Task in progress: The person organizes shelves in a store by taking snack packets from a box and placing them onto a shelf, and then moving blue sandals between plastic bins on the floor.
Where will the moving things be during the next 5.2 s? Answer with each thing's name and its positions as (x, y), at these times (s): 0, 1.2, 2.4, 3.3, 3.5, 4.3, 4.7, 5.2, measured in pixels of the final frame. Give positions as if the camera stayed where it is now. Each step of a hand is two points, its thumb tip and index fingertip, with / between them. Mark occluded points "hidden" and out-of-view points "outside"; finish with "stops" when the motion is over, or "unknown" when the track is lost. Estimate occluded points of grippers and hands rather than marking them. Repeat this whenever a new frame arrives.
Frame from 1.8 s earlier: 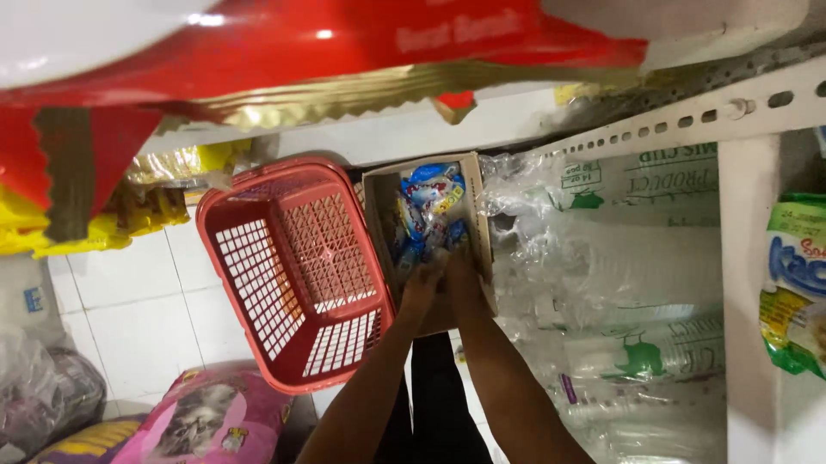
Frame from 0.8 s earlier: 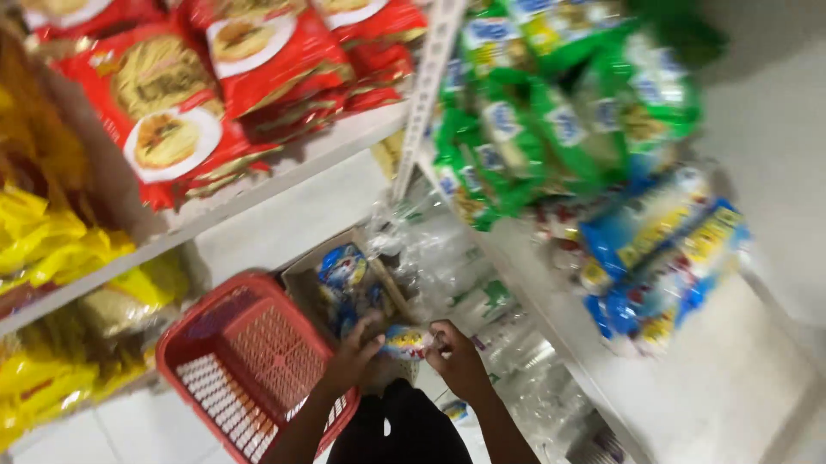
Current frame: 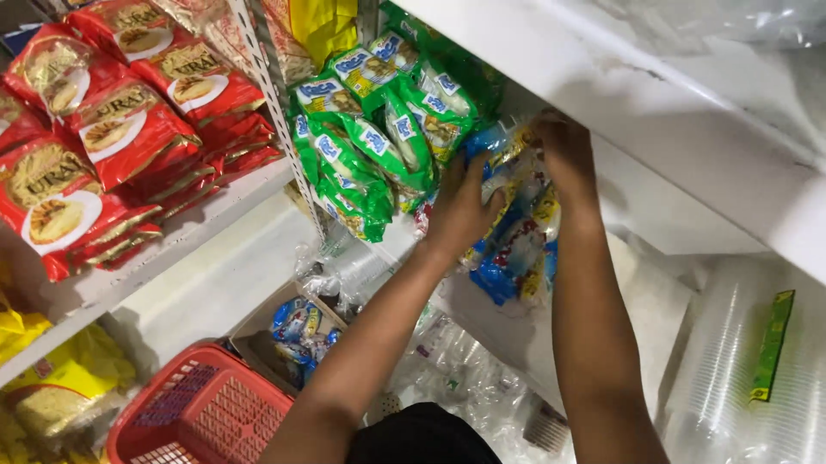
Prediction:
blue and white snack packet: hidden hidden (324, 377) (479, 272) (547, 211) (540, 197) (549, 207) (549, 207)
left hand: (499, 190)/(487, 146) (278, 421)/(278, 413) (279, 418)/(274, 408) (448, 325)/(437, 285) (515, 250)/(512, 205) (509, 247)/(501, 211) (365, 335)/(356, 325) (315, 400)/(317, 392)
right hand: (536, 128)/(537, 127) (318, 397)/(319, 395) (320, 372)/(318, 352) (499, 284)/(512, 253) (555, 221)/(587, 190) (553, 214)/(563, 196) (397, 330)/(392, 322) (333, 377)/(339, 380)

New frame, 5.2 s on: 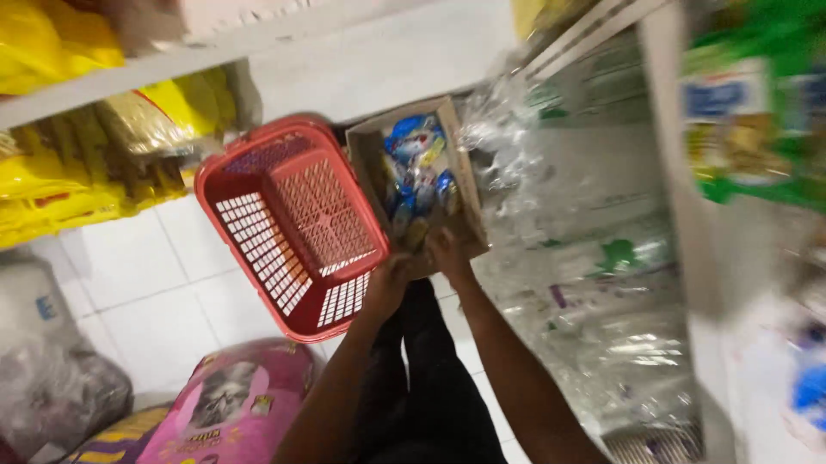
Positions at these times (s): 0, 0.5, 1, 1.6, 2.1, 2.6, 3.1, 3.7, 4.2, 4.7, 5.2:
blue and white snack packet: hidden hidden (423, 230) (496, 413) outside outside outside stops
left hand: (405, 268)/(409, 259) (416, 246)/(417, 236) (416, 260)/(417, 249) (469, 421)/(466, 390) outside outside outside (404, 300)/(404, 288) (366, 311)/(369, 300) (361, 340)/(357, 327) (393, 416)/(370, 386)
right hand: (425, 236)/(427, 238) (404, 209)/(410, 200) (439, 239)/(443, 219) (549, 451)/(554, 403) outside outside unknown

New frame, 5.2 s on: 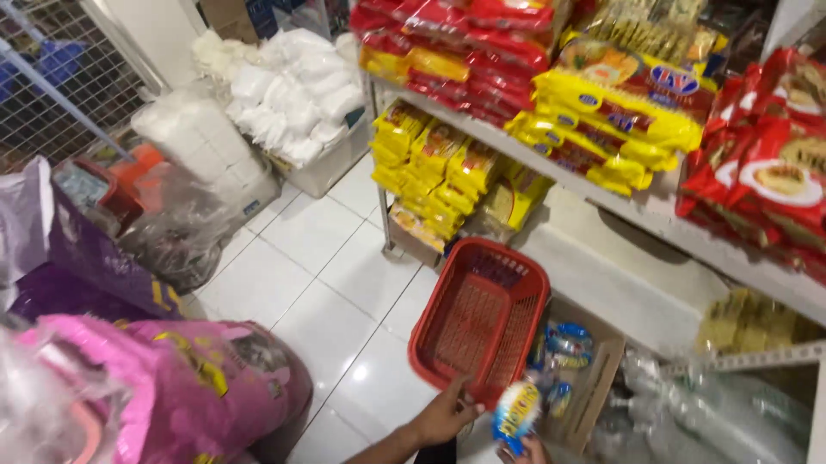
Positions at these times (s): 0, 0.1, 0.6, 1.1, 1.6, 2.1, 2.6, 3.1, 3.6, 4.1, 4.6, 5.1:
blue and white snack packet: (516, 416) (484, 439) outside outside outside outside outside stops
blue and white snack packet: hidden hidden hidden hidden hidden hidden hidden hidden hidden hidden (549, 402) outside
left hand: (478, 411)/(472, 385) (471, 431)/(469, 405) outside outside outside outside outside (490, 404)/(492, 403) (519, 341)/(526, 336) (518, 324)/(523, 324) (542, 381)/(530, 358) outside
right hand: (507, 418)/(497, 403) (487, 450)/(473, 425) outside outside unknown

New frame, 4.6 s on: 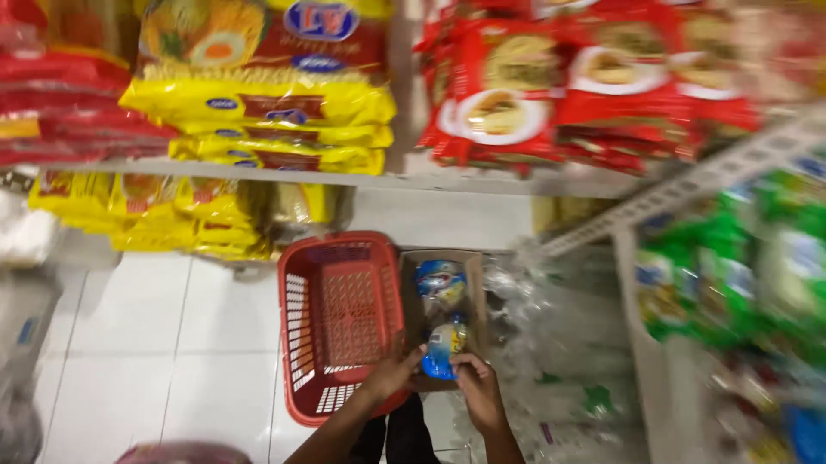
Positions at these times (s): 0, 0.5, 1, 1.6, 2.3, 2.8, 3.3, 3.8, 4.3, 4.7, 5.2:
blue and white snack packet: (444, 348) (636, 419) outside outside outside outside outside stops
blue and white snack packet: hidden hidden hidden hidden hidden hidden hidden hidden (456, 304) (522, 340) outside
left hand: (421, 350)/(405, 333) (647, 454)/(667, 398) outside outside (777, 431)/outside (781, 423)/outside (574, 346)/(585, 335) (464, 316)/(469, 309) (467, 315)/(469, 308) (549, 347)/(555, 323) outside
right hand: (459, 368)/(451, 364) outside/(683, 449) outside outside (806, 440)/outside outside (581, 369)/(578, 361) (459, 309)/(464, 307) (462, 307)/(469, 301) (571, 353)/(583, 340) outside

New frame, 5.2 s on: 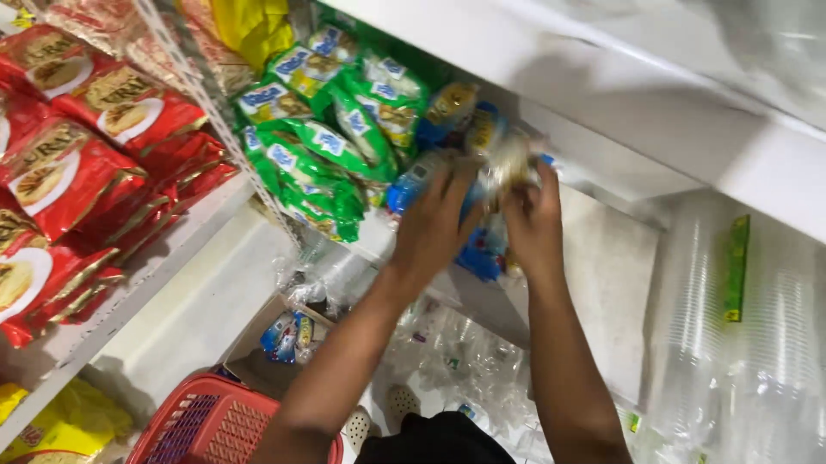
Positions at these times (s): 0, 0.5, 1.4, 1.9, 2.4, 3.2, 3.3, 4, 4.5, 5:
blue and white snack packet: (503, 168) (481, 137) (485, 146) stops
blue and white snack packet: hidden hidden (326, 363) (326, 363) (330, 355) (314, 379) (345, 357) (572, 160) (533, 157) (533, 157)
left hand: (480, 206)/(474, 165) (472, 138)/(468, 111) (333, 423)/(331, 412) (336, 381)/(336, 382) (329, 378)/(329, 380) (313, 407)/(307, 376) (343, 385)/(336, 350) (556, 178)/(566, 154) (509, 254)/(512, 238) (362, 381)/(363, 374)
right hand: (504, 194)/(529, 159) (491, 134)/(498, 113) (355, 386)/(353, 386) (332, 378)/(333, 376) (333, 368)/(333, 368) (332, 408)/(329, 400) (354, 390)/(351, 369) (545, 186)/(564, 150) (543, 258)/(543, 241) (389, 386)/(383, 386)

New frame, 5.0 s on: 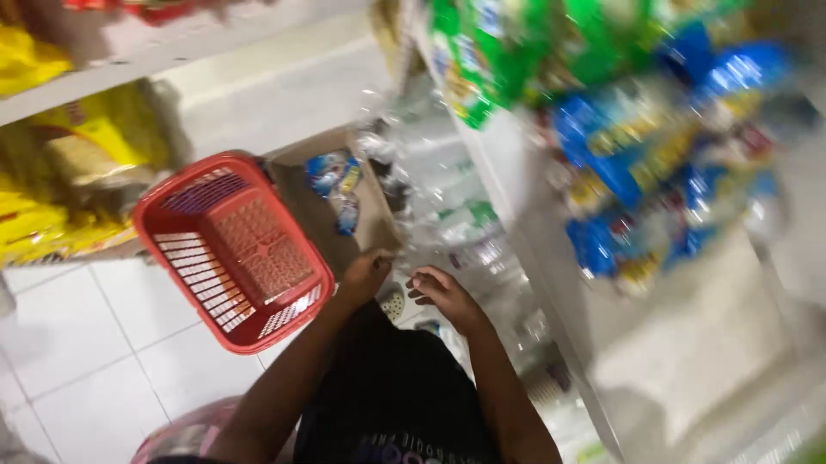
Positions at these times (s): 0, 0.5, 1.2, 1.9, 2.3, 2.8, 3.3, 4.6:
blue and white snack packet: (345, 211) (345, 211) (354, 224) (636, 203) (652, 209) (590, 232) (601, 264) (669, 186)
left hand: (389, 260)/(392, 254) (342, 235)/(339, 230) (343, 231)/(326, 216) (608, 236)/(627, 188) (627, 258)/(664, 219) (416, 307)/(423, 282) (458, 307)/(472, 285) (613, 171)/(636, 109)
right hand: (417, 280)/(409, 276) (341, 218)/(343, 218) (348, 229)/(346, 232) (621, 252)/(647, 245) (643, 241)/(676, 223) (555, 269)/(599, 249) (588, 297)/(625, 293) (605, 211)/(680, 189)

